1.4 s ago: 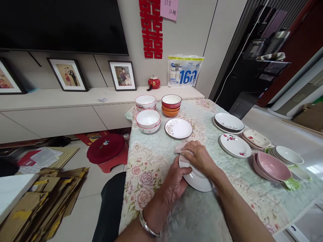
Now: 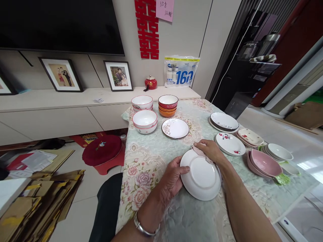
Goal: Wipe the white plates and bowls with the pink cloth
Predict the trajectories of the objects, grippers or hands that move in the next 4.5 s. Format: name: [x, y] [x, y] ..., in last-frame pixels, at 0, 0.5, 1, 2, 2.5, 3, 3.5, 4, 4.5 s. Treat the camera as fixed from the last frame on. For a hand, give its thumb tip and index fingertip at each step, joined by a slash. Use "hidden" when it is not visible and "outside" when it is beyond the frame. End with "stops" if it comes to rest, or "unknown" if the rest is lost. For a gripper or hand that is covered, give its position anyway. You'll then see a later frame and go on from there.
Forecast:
white floral plate with dark rim: [200, 175] [198, 169] [200, 168] [198, 166] [194, 167] [194, 166] [193, 167] [194, 168] [188, 164]
pink cloth: [200, 152] [191, 151] [196, 152] [207, 154] [188, 150] [187, 148] [183, 150] [178, 159] [188, 162]
left hand: [192, 172]/[191, 157] [198, 176]/[193, 155] [199, 176]/[195, 156] [190, 167]/[188, 151] [191, 165]/[187, 149] [189, 170]/[187, 148] [186, 174]/[187, 150] [175, 152]/[181, 150] [177, 153]/[186, 147]
right hand: [195, 143]/[198, 149] [191, 146]/[188, 148] [196, 144]/[190, 144] [200, 144]/[196, 143] [188, 147]/[182, 144] [189, 143]/[187, 143] [185, 143]/[183, 148] [178, 152]/[175, 149] [185, 181]/[180, 159]

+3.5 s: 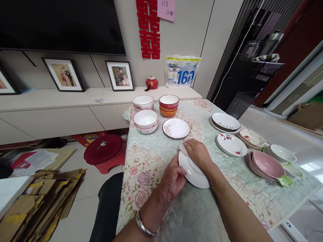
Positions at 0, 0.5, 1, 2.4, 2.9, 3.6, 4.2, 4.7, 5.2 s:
white floral plate with dark rim: [194, 168] [195, 169] [189, 164] [189, 161] [190, 164] stops
pink cloth: [184, 150] [179, 159] [189, 163] [209, 140] [190, 156] [187, 160] [185, 167] [175, 158] [197, 160]
left hand: [187, 174]/[188, 150] [176, 152]/[182, 150] [178, 153]/[187, 147] [180, 153]/[180, 150] [174, 150]/[182, 149] stops
right hand: [186, 144]/[184, 148] [179, 152]/[176, 149] [186, 181]/[181, 159] [205, 138]/[205, 141] [197, 145]/[192, 140] [185, 156]/[185, 157] [179, 158]/[179, 158] [178, 152]/[172, 147] [201, 148]/[201, 149]

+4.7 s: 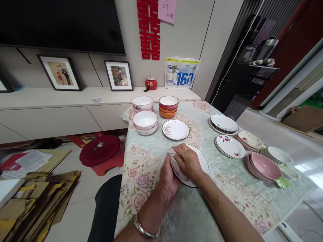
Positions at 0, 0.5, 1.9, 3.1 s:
white floral plate with dark rim: [191, 166] [190, 165] [190, 161] [172, 148]
pink cloth: [175, 160] [196, 161] [192, 175] [206, 189]
left hand: [173, 153]/[180, 150] [173, 154]/[181, 151] [177, 154]/[180, 148] [167, 153]/[159, 142]
right hand: [177, 153]/[172, 149] [200, 150]/[200, 151] [184, 165]/[183, 166] [194, 166]/[195, 174]

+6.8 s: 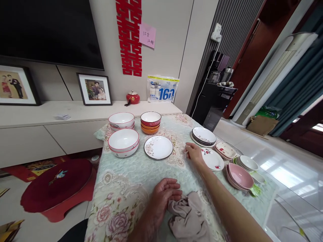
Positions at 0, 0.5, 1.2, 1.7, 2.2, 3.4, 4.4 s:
white floral plate with dark rim: [158, 147] [157, 148] [162, 154] [163, 178] [169, 185] [173, 187] hidden
pink cloth: [188, 216] [188, 216] [188, 216] [188, 216] [181, 237] [171, 170] [162, 182]
left hand: [177, 189]/[176, 183] [175, 191]/[176, 183] [167, 179]/[167, 175] [162, 186]/[157, 168] [165, 192]/[164, 172] [167, 200]/[168, 173] unknown
right hand: [186, 145]/[187, 143] [168, 149]/[169, 147] [174, 154]/[174, 151] [185, 177]/[183, 171] [188, 229]/[183, 228] [173, 169]/[172, 169] [164, 186]/[163, 189]

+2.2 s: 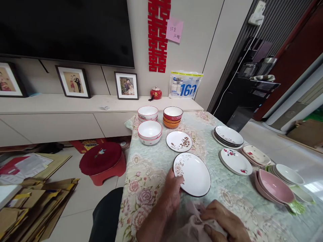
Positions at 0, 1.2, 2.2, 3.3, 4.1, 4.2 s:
white floral plate with dark rim: [192, 174] [195, 177] hidden [197, 179] stops
pink cloth: [199, 224] [190, 163] [181, 172] [198, 165] [182, 167] [185, 163]
left hand: [185, 181]/[184, 163] [187, 188]/[189, 164] unknown
right hand: [208, 218]/[203, 215] [192, 162]/[191, 163] [184, 175]/[183, 178] [203, 162]/[202, 164] [186, 166]/[185, 166] [188, 163]/[188, 162]

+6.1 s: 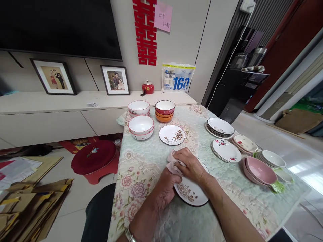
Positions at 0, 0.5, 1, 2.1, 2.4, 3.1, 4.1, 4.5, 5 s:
white floral plate with dark rim: [191, 182] [186, 170] [186, 172] [182, 169] [181, 166] [181, 166] [191, 179] [189, 176] [182, 164]
pink cloth: [174, 164] [192, 153] [178, 162] [178, 159] [185, 164] [183, 164] [179, 154] [185, 155] [194, 162]
left hand: [184, 181]/[184, 166] [182, 174]/[179, 156] [181, 181]/[180, 158] [177, 177]/[176, 155] [176, 175]/[174, 153] [178, 175]/[174, 152] [184, 187]/[186, 164] [182, 185]/[183, 158] [180, 174]/[174, 152]
right hand: [176, 163]/[172, 157] [195, 153]/[193, 148] [179, 158]/[178, 157] [179, 158]/[178, 157] [187, 161]/[186, 162] [184, 160]/[184, 162] [183, 154]/[178, 151] [186, 150]/[184, 149] [192, 153]/[192, 155]

